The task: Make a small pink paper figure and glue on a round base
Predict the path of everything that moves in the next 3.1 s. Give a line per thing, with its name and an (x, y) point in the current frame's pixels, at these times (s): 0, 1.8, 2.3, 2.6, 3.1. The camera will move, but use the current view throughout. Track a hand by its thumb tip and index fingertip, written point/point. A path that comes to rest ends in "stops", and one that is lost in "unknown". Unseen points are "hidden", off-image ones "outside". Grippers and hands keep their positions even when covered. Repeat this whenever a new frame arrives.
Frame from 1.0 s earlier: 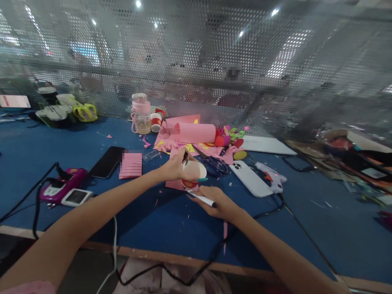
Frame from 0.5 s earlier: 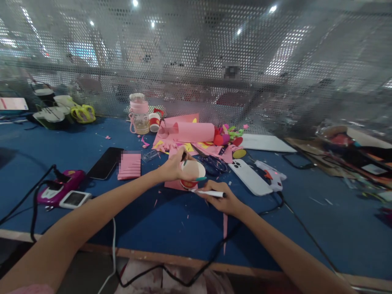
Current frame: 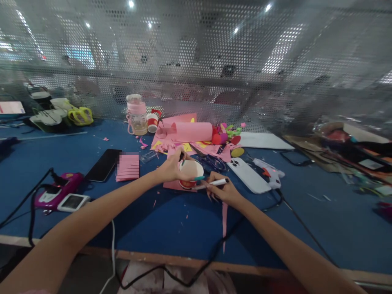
white marker pen: (213, 184) (206, 162) (201, 157) (195, 156) (186, 154)
right hand: (204, 185)/(212, 187) (192, 161)/(201, 170) (189, 159)/(196, 164) unknown

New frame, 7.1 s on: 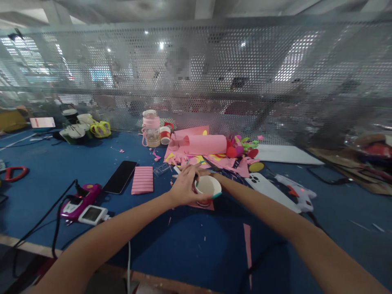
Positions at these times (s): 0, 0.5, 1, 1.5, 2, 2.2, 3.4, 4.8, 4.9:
white marker pen: hidden (247, 145) (192, 232) (180, 211) (181, 212) (183, 215) (240, 170) hidden hidden

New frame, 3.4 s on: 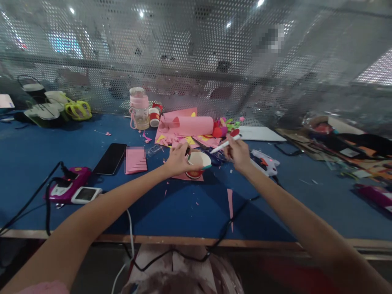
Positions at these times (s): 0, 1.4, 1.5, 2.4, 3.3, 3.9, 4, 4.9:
white marker pen: (225, 145) hidden hidden hidden (221, 172) (220, 180) (220, 181) (217, 184)

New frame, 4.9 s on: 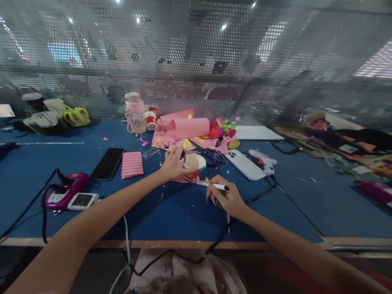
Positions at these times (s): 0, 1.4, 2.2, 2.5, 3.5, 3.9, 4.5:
red and white paper cup: (194, 166) (146, 143) (154, 139) stops
white marker pen: (213, 186) (209, 150) (199, 165) (195, 170) (202, 154) stops
black marker cap: (183, 155) hidden (177, 168) (174, 171) (187, 147) hidden hidden
pink paper sheet with a drawn circle: (183, 178) (183, 178) (183, 178) (183, 178) (190, 164) (177, 140) (181, 118)
blue-handled scissors: (211, 155) (211, 155) (211, 155) (211, 155) (206, 153) (202, 151) (203, 153)
left hand: (197, 170)/(184, 159) (153, 141)/(141, 133) (175, 167)/(179, 169) (172, 170)/(175, 176) (177, 174)/(181, 165) (165, 153)/(166, 135) (162, 117)/(163, 111)
right hand: (207, 184)/(210, 192) (210, 145)/(207, 149) (202, 161)/(195, 165) (196, 170)/(195, 179) (208, 160)/(215, 151) (201, 156)/(203, 153) unknown

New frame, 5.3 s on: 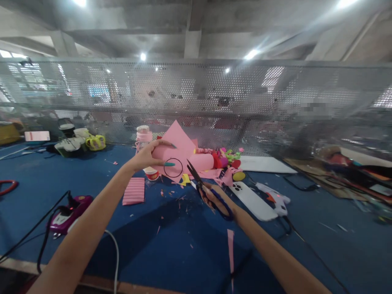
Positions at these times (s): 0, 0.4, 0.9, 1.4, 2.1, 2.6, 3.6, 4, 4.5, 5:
pink paper sheet with a drawn circle: (178, 152) (182, 155) (183, 161) (184, 162) (185, 166) (186, 172) (187, 182) (187, 182) (183, 188) (185, 175)
blue-handled scissors: (206, 190) (205, 193) (203, 194) (203, 194) (202, 195) (203, 197) (201, 200) (201, 197) (200, 199) (213, 185)
left hand: (170, 163)/(172, 145) (173, 167)/(177, 149) (175, 172)/(181, 153) (177, 175)/(185, 155) (175, 178)/(184, 159) (177, 182)/(188, 166) (177, 190)/(194, 173) (182, 187)/(192, 170) (184, 184)/(192, 172) (177, 162)/(176, 147)
right hand: (197, 190)/(202, 194) (191, 192)/(199, 197) (190, 193)/(199, 200) (190, 192)/(202, 201) (191, 196)/(200, 201) (189, 200)/(201, 204) (188, 199)/(201, 207) (188, 199)/(202, 206) (192, 195)/(203, 210) (211, 175)/(206, 192)

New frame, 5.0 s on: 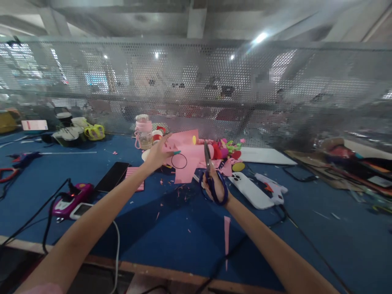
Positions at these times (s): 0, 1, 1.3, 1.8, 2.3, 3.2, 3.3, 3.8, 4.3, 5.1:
pink paper sheet with a drawn circle: (183, 165) (180, 183) (177, 176) (179, 169) (181, 171) stops
blue-handled scissors: (211, 174) (203, 175) (205, 172) (197, 187) (199, 185) stops
left hand: (176, 152)/(174, 136) (179, 181)/(179, 163) (176, 179)/(176, 171) (180, 176)/(175, 164) (180, 178)/(176, 166) (181, 176)/(176, 165) (181, 176)/(175, 165) (182, 178)/(177, 167) stops
right hand: (209, 164)/(204, 181) (191, 179)/(198, 178) (197, 171)/(197, 178) (191, 179)/(185, 190) (193, 180)/(190, 190) (192, 182)/(189, 191) (192, 182)/(190, 191) (194, 182)/(190, 191) (194, 182)/(186, 187) (192, 180)/(189, 189)

